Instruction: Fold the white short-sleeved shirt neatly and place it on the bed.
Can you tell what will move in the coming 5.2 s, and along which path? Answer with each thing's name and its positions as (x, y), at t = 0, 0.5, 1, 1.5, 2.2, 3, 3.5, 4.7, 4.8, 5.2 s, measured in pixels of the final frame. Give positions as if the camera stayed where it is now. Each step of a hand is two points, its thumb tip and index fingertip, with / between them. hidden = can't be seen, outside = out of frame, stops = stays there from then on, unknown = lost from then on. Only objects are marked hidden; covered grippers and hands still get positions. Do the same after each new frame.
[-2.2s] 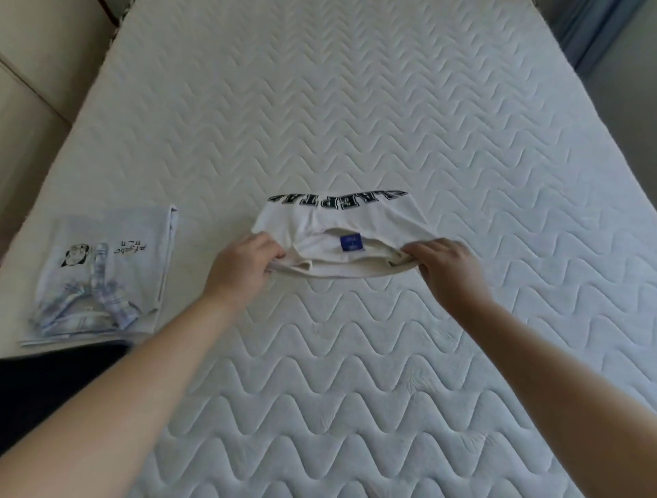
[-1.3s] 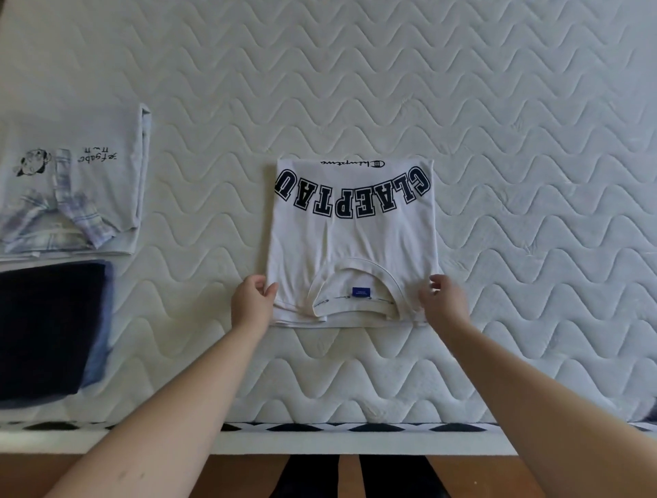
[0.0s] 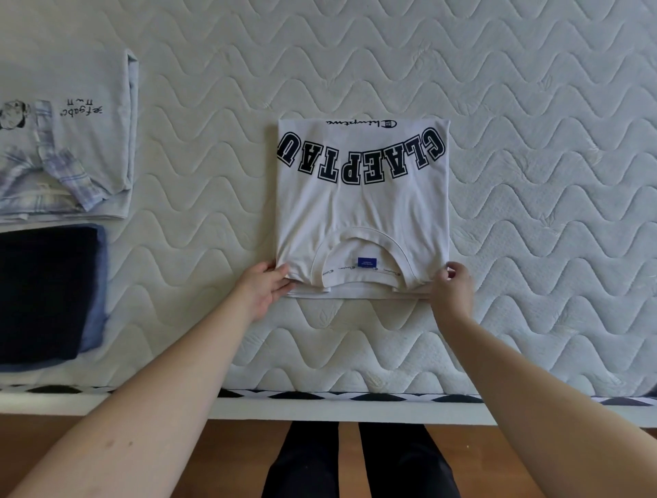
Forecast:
white T-shirt with black lettering: (362, 207) (360, 209) (360, 208) (361, 215) (261, 411) outside outside outside outside outside
left hand: (289, 270)/(287, 264) (283, 264)/(277, 266) (285, 266)/(278, 270) (276, 253)/(281, 256) (17, 360)/(30, 358) outside outside outside outside outside
right hand: (441, 271)/(446, 264) (441, 268)/(442, 272) (430, 263)/(437, 279) (453, 246)/(446, 247) (516, 376)/(491, 388) outside outside outside outside outside

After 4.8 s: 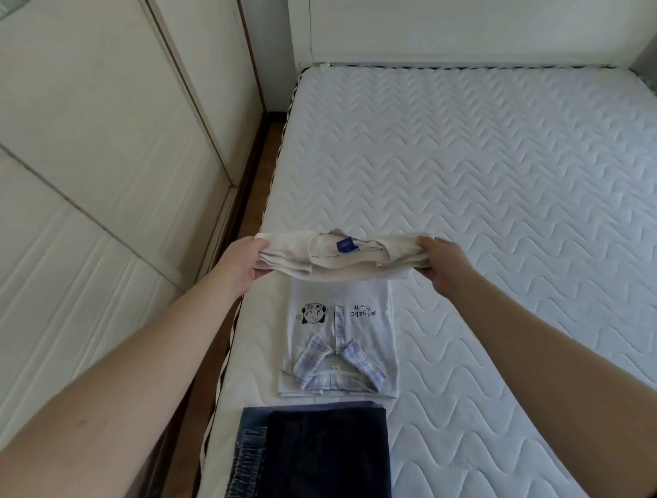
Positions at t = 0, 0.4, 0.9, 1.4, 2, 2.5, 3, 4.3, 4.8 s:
white T-shirt with black lettering: (342, 256) (340, 251) (343, 297) (342, 331) (340, 331) (341, 331) (341, 330) outside outside
left hand: (267, 244)/(272, 242) (278, 249)/(281, 246) (283, 318)/(286, 314) (280, 372)/(281, 368) (282, 352)/(278, 354) (294, 327)/(291, 329) (300, 322)/(297, 316) (382, 483)/(382, 456) outside
right hand: (417, 242)/(415, 241) (404, 249)/(403, 248) (403, 311)/(399, 308) (403, 371)/(399, 371) (396, 354)/(407, 353) (388, 314)/(391, 319) (383, 319)/(380, 312) outside/(607, 476) outside

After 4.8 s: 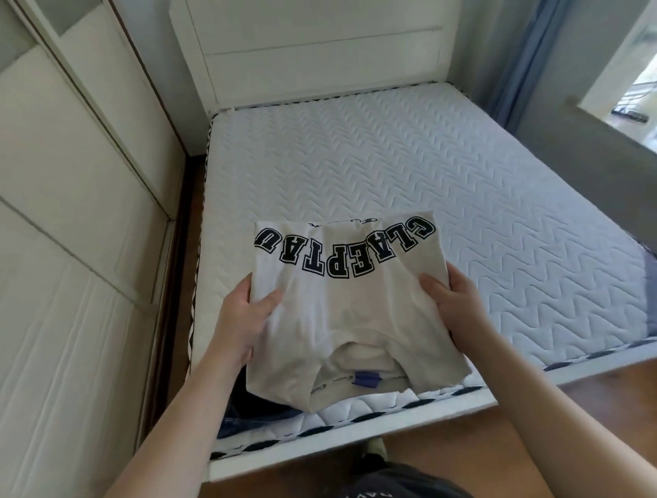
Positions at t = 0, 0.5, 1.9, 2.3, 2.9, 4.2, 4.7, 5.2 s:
white T-shirt with black lettering: (350, 308) (410, 365) outside outside outside (651, 274) (641, 274) (638, 274)
left hand: (284, 288)/(277, 273) (337, 318)/(335, 300) outside outside outside (610, 245)/(611, 242) (591, 261)/(580, 259) (590, 253)/(584, 249)
right hand: (423, 279)/(416, 263) (514, 346)/(506, 327) outside outside outside outside outside/(653, 310) (651, 313)/(645, 313)

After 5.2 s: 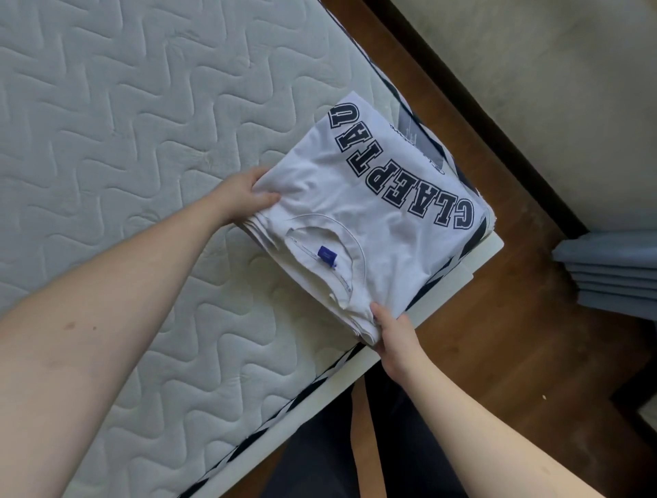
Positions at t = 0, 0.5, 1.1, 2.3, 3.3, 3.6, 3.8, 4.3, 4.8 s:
left hand: (279, 199)/(278, 180) (265, 230)/(264, 231) (308, 256)/(301, 250) (307, 157)/(308, 124) (297, 258)/(276, 263) (346, 277)/(326, 283) (347, 287)/(330, 279) (337, 302)/(323, 312) (283, 231)/(262, 236)
right hand: (371, 304)/(371, 292) (375, 315)/(380, 334) (403, 143)/(405, 131) (420, 219)/(437, 210) (431, 201)/(441, 188) (431, 200)/(437, 196) (433, 198)/(440, 192) (445, 229)/(456, 223) (407, 148)/(418, 131)

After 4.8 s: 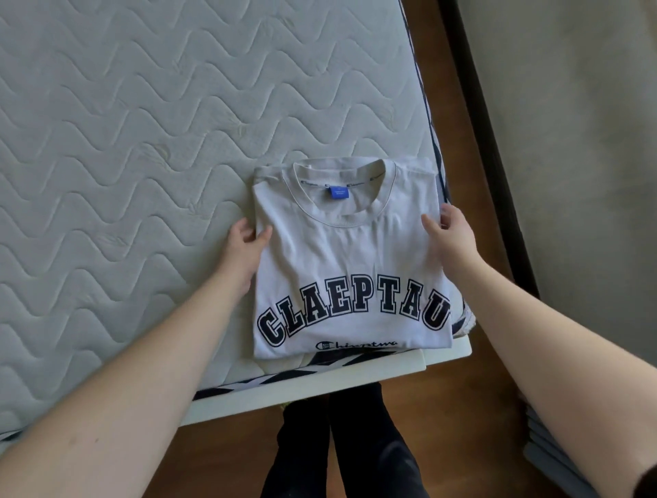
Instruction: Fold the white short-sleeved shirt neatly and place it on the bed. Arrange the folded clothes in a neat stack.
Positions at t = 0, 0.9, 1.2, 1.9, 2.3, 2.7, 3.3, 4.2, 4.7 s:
left hand: (270, 228)/(251, 223) (282, 212)/(274, 217) (292, 266)/(281, 259) (291, 313)/(285, 311) (281, 360)/(278, 370) (169, 447)/(177, 437) outside unknown
right hand: (422, 215)/(441, 205) (418, 206)/(429, 206) (412, 200)/(418, 192) (421, 297)/(432, 297) (446, 318)/(463, 297) (368, 406)/(382, 357) outside unknown

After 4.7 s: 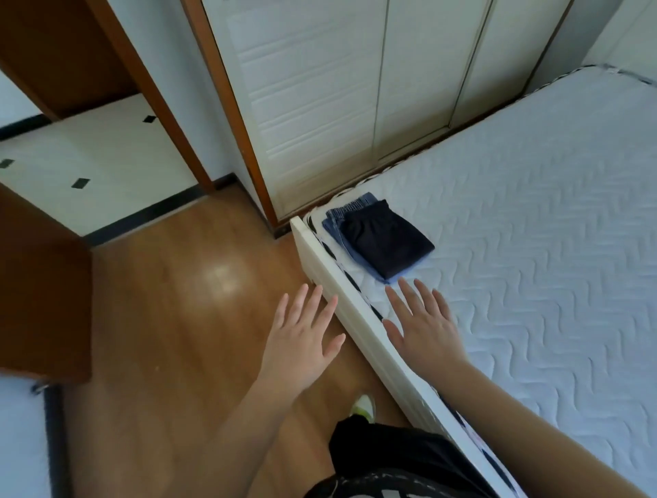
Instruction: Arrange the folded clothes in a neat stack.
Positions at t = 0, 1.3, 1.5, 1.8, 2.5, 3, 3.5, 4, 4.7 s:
stack of folded dark pants: (378, 237) (378, 237) (378, 237) (378, 238) (376, 238) (392, 216) (416, 196) (439, 282) outside
left hand: (342, 332)/(330, 296) (377, 208)/(390, 196) (379, 219)/(389, 205) (373, 221)/(366, 191) (369, 212)/(364, 209) (381, 187)/(379, 188) (414, 156)/(422, 153) (460, 227)/(483, 226) outside
right hand: (385, 316)/(390, 283) (394, 216)/(412, 209) (400, 234)/(414, 225) (403, 253)/(427, 245) (402, 252)/(414, 254) (427, 232)/(440, 230) (452, 230)/(475, 235) (461, 358)/(497, 384) outside

